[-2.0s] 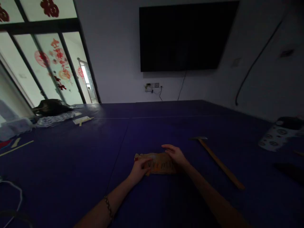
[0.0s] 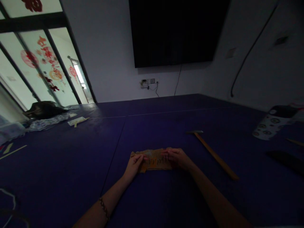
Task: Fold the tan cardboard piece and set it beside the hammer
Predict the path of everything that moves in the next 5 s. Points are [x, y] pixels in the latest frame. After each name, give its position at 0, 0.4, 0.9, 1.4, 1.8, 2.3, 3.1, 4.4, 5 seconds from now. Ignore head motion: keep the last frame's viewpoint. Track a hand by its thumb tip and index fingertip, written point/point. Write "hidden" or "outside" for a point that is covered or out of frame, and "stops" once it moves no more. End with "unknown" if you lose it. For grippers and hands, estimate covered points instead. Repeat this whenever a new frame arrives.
bunch of metal nails: [158, 161] [158, 161] [158, 161] [157, 161] [156, 161] [155, 159] [155, 161] [153, 160] [151, 156]
left hand: [144, 156]/[148, 161] [147, 150]/[148, 153] [147, 156]/[150, 157] [151, 162]/[154, 161] [146, 153]/[149, 155] [150, 157]/[153, 159] [154, 163]/[157, 163] [154, 162]/[153, 166] [151, 157]/[152, 160]
right hand: [167, 152]/[161, 154] [164, 159]/[161, 157] [164, 158]/[161, 158] [163, 157]/[161, 158] [161, 160]/[161, 160] [162, 155]/[160, 157] [160, 157]/[159, 159] [159, 156]/[158, 158] [154, 154]/[153, 158]

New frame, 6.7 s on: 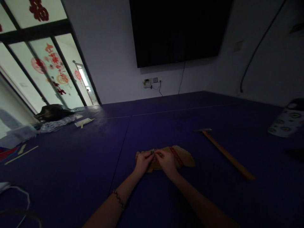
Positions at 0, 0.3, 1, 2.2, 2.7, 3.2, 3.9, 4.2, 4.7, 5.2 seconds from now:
bunch of metal nails: [153, 154] [148, 150] hidden hidden hidden hidden hidden [94, 178] stops
left hand: [155, 155]/[157, 160] [150, 150]/[151, 153] unknown
right hand: [157, 154]/[153, 155] [155, 156]/[149, 152] [153, 157]/[150, 157] [153, 158]/[150, 158] [153, 158]/[150, 157] [153, 158]/[150, 157] [153, 158]/[150, 157] [153, 158]/[150, 158] [153, 159]/[150, 159] [153, 160]/[149, 160]

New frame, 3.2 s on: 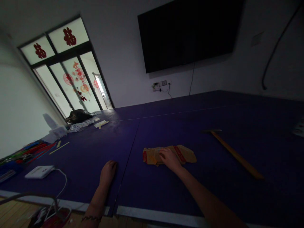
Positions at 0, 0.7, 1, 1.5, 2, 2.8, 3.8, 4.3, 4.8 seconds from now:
tan cardboard piece with red stripes: [169, 155] [169, 155] [169, 155] [169, 155] [169, 155] [167, 155] [158, 147] hidden hidden
left hand: [116, 164]/[118, 164] [117, 163]/[118, 161] [136, 157]/[135, 151] [155, 158]/[151, 152] unknown

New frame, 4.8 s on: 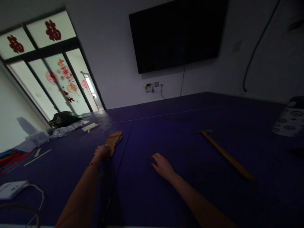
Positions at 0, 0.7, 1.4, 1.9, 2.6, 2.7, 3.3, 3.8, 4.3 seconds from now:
wooden-handled hammer: [224, 152] [224, 152] [223, 149] [200, 153] [160, 159] [149, 157] [116, 156] stops
right hand: [153, 164]/[151, 160] [160, 154]/[159, 154] [206, 142]/[213, 142] unknown

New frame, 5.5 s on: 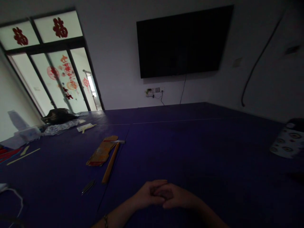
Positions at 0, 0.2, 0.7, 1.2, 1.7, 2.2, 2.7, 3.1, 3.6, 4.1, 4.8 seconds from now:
right hand: [165, 213]/[155, 199] [163, 208]/[155, 198] stops

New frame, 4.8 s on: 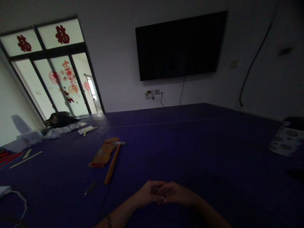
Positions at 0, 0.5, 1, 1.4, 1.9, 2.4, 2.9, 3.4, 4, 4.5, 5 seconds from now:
left hand: [167, 203]/[171, 190] [167, 204]/[172, 190] [167, 203]/[171, 190] [167, 203]/[172, 191] [166, 202]/[168, 186] [164, 200]/[167, 185] [165, 201]/[169, 187] stops
right hand: [164, 205]/[158, 199] [164, 205]/[158, 200] [164, 205]/[158, 199] [164, 205]/[158, 199] [164, 203]/[157, 194] [162, 203]/[155, 193] [162, 203]/[156, 194] [162, 202]/[156, 194] [163, 199]/[156, 193] stops

